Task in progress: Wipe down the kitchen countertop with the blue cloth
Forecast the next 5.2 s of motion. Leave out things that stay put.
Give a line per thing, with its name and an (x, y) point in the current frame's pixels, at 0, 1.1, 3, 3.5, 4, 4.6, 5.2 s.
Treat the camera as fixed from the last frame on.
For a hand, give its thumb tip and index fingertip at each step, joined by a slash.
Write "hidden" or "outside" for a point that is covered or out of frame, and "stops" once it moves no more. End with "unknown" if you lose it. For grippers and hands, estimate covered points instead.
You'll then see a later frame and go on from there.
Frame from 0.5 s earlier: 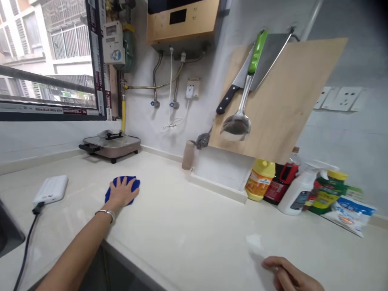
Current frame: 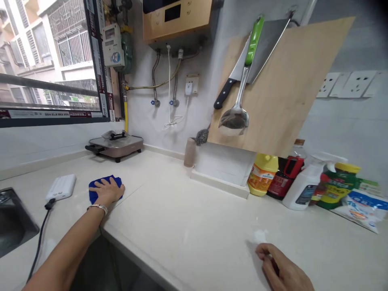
blue cloth: (105, 189) (223, 274) (166, 164) (133, 164) (127, 173) (193, 205) (254, 265)
left hand: (121, 184)/(110, 179) outside/(256, 276) (175, 164)/(174, 160) (143, 161)/(139, 159) (141, 170)/(131, 167) (208, 213)/(202, 196) (253, 225)/(254, 228)

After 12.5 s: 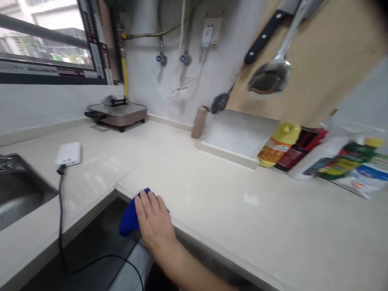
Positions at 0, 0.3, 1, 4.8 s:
blue cloth: (137, 213) (207, 256) outside (224, 274)
right hand: (141, 214)/(136, 198) (222, 262)/(208, 235) outside (213, 265)/(209, 242)

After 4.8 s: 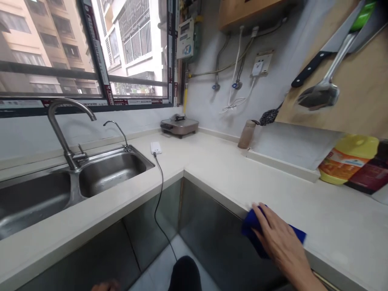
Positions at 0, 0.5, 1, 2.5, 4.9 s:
blue cloth: (267, 231) (208, 214) (87, 224) (165, 175) (27, 248)
right hand: (258, 226)/(255, 207) (215, 201)/(211, 192) (65, 251)/(70, 215) (228, 179)/(222, 176) (227, 187)/(222, 181)

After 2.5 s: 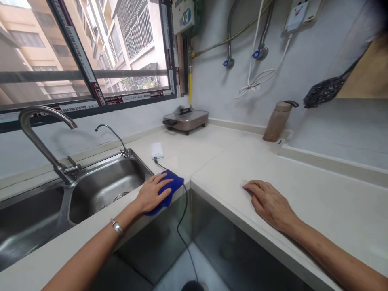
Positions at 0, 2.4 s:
blue cloth: (164, 191) outside
left hand: (171, 189)/(173, 181) outside
right hand: (254, 195)/(244, 189) (252, 204)/(245, 194)

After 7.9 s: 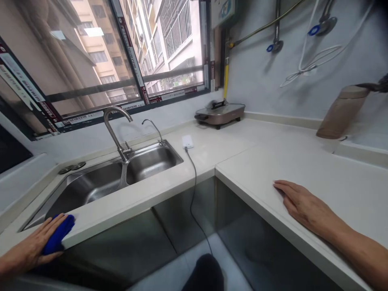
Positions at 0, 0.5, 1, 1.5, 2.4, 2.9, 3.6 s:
blue cloth: (57, 235) (103, 215) (154, 191) (176, 172) (89, 207) (131, 182) (195, 143)
left hand: (59, 247)/(63, 218) (107, 226)/(109, 200) (162, 201)/(162, 177) (185, 165)/(179, 160) (97, 196)/(92, 195) unknown
right hand: (284, 197)/(272, 186) (282, 194)/(273, 186) (283, 195)/(275, 186) (284, 193)/(273, 185) (282, 193)/(271, 185) (279, 191)/(267, 185) (292, 190)/(278, 182)

